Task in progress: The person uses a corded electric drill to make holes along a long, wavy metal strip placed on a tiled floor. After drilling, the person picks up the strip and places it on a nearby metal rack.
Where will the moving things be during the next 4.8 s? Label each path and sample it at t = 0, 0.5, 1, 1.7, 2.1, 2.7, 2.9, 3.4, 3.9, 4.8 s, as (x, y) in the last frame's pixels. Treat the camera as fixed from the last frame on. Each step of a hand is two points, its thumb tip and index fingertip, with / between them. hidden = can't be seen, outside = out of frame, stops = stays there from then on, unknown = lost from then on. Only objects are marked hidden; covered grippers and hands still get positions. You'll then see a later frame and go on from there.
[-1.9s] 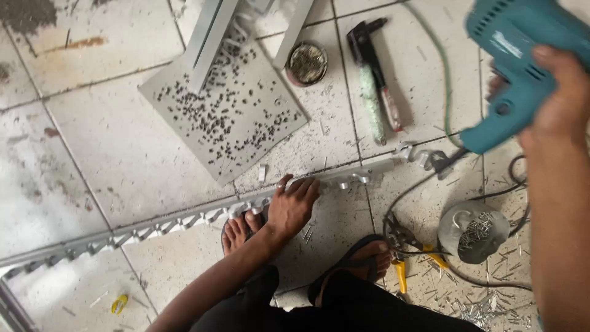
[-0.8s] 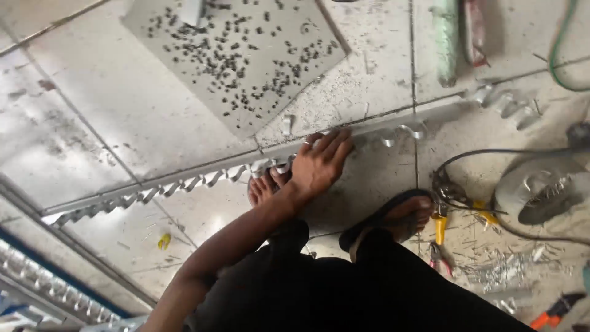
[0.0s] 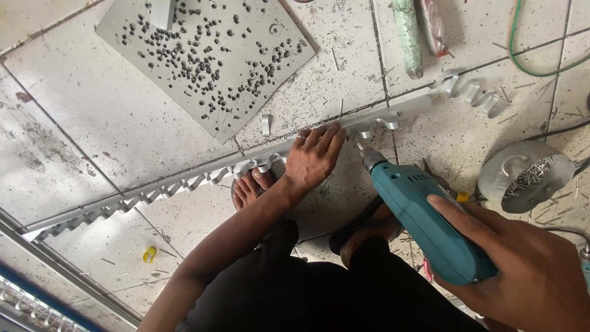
teal corded electric drill: (424, 217) (411, 201) (394, 205) (392, 200) (392, 199) (426, 236) (400, 241) (371, 215) (369, 210) (348, 205)
long metal rail with wavy strip: (240, 164) (241, 165) (237, 166) (239, 165) (238, 164) (225, 170) (222, 171) (225, 171) (223, 171) (218, 171)
left hand: (330, 150)/(342, 127) (331, 156)/(343, 128) (332, 147)/(340, 129) (329, 147)/(340, 127) (332, 150)/(342, 126) (316, 161)/(321, 130) (313, 154)/(313, 137) (312, 156)/(317, 138) (311, 154)/(315, 139) (308, 150)/(313, 138)
right hand: (426, 265)/(434, 196) (422, 247)/(423, 180) (413, 260)/(390, 194) (415, 251)/(383, 183) (417, 245)/(384, 184) (452, 312)/(439, 221) (423, 317)/(401, 222) (383, 261)/(372, 200) (379, 250)/(368, 193) (379, 241)/(336, 189)

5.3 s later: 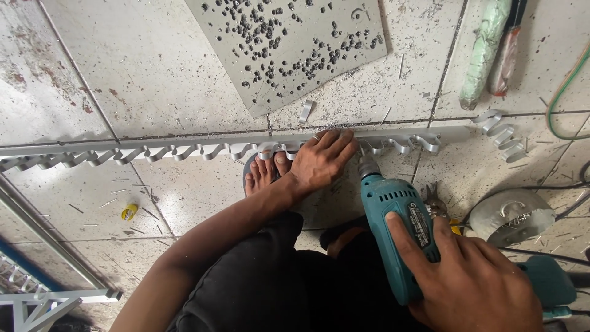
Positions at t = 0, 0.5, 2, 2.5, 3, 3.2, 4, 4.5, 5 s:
teal corded electric drill: (399, 231) (401, 234) hidden hidden (462, 254) (419, 270) (377, 233) (351, 231) (351, 228)
long metal rail with wavy strip: (240, 147) (244, 147) (232, 150) (228, 148) (236, 142) (236, 145) (234, 147) stops
left hand: (342, 150)/(354, 140) (342, 152)/(353, 139) (340, 153)/(346, 145) (337, 152)/(342, 143) (318, 159)/(332, 136) (323, 153)/(332, 138) (323, 149)/(329, 140) stops

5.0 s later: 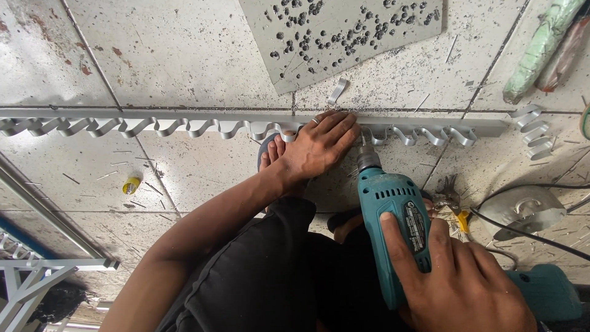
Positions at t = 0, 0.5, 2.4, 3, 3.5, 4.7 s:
teal corded electric drill: (395, 228) (393, 229) (458, 281) (474, 260) (465, 241) (457, 233)
long metal rail with wavy strip: (251, 124) (253, 124) (348, 133) (362, 131) stops
left hand: (350, 136)/(357, 126) (353, 137)/(357, 125) (328, 113)/(320, 128) (390, 142)/(398, 130) (391, 140)/(398, 130) (378, 138)/(397, 129)
right hand: (422, 253)/(389, 210) (416, 256)/(386, 211) outside/(477, 274) (465, 287)/(499, 255) (455, 277)/(485, 233) (457, 290)/(469, 218)

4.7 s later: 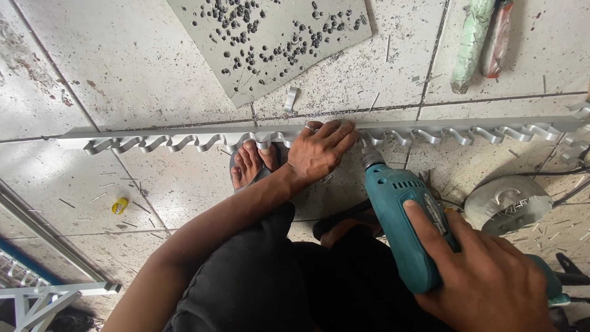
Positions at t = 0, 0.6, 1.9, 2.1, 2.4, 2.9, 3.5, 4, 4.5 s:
teal corded electric drill: (407, 221) (417, 247) (369, 222) (361, 221) (354, 221) (356, 221) (359, 222) (413, 280) (424, 270)
long metal rail with wavy strip: (321, 135) (321, 136) (305, 135) (303, 134) (305, 136) (304, 134) (303, 133) (326, 134) (366, 131)
left hand: (340, 140)/(356, 129) (340, 144)/(352, 128) (310, 145)/(324, 131) (310, 144)/(322, 131) (311, 145)/(323, 132) (312, 145)/(323, 131) (310, 144)/(322, 133) (290, 140)/(300, 128) (344, 139)/(351, 128)
right hand: (417, 280)/(411, 203) (421, 312)/(429, 226) (373, 258)/(379, 208) (379, 275)/(363, 203) (382, 269)/(346, 200) (384, 270)/(348, 207) (370, 278)/(358, 211) outside/(425, 267) (419, 291)/(437, 258)

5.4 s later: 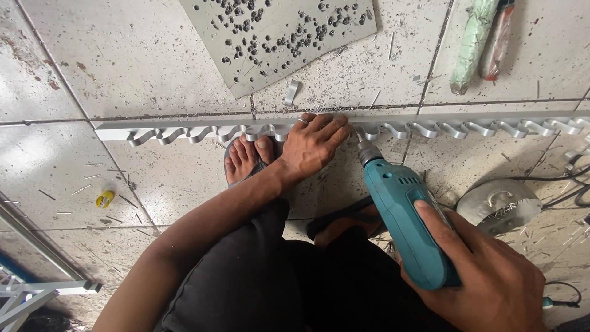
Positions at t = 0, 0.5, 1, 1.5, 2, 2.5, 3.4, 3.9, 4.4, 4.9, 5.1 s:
teal corded electric drill: (407, 218) (410, 218) (407, 219) (389, 219) (394, 215) (397, 217) (427, 252) (390, 258) (364, 220) (360, 218) (360, 217)
long metal rail with wavy strip: (360, 125) (360, 125) (361, 128) (361, 128) (359, 128) (362, 128) (381, 124) (369, 132) (355, 128) stops
left hand: (333, 135)/(349, 124) (333, 133)/(348, 126) (331, 136)/(350, 125) (337, 136)/(350, 125) (335, 139)/(350, 124) (336, 136)/(349, 126) (303, 150)/(323, 115) (320, 136)/(323, 131) (308, 138)/(321, 125) stops
right hand: (401, 251)/(422, 205) (417, 270)/(419, 206) (408, 259)/(419, 204) (408, 261)/(389, 203) (397, 275)/(395, 192) (408, 276)/(398, 198) (420, 325)/(439, 236) (394, 285)/(405, 240) (365, 249)/(379, 206) (361, 247)/(372, 201) (362, 257)/(370, 201)

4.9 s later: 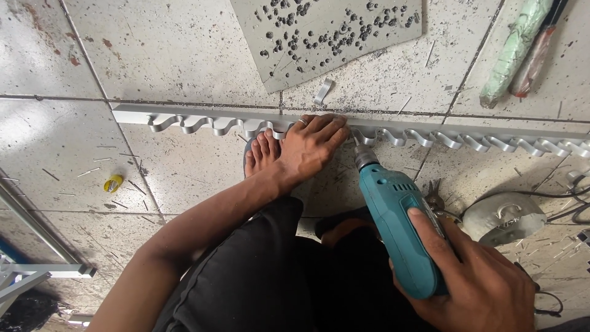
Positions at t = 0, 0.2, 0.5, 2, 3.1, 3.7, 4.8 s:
teal corded electric drill: (400, 225) (399, 223) (384, 220) (427, 281) (447, 226) (433, 222) (428, 221)
long metal rail with wavy strip: (382, 131) (382, 130) (382, 131) (438, 134) (444, 127) stops
left hand: (336, 135)/(347, 126) (336, 135)/(347, 126) (336, 135)/(347, 126) (360, 135)/(352, 130) (360, 134)/(378, 124) stops
right hand: (398, 253)/(416, 209) (398, 263)/(414, 209) (414, 255)/(382, 204) outside/(439, 268) (439, 255)/(468, 215) (430, 274)/(445, 208) (438, 280)/(433, 203)

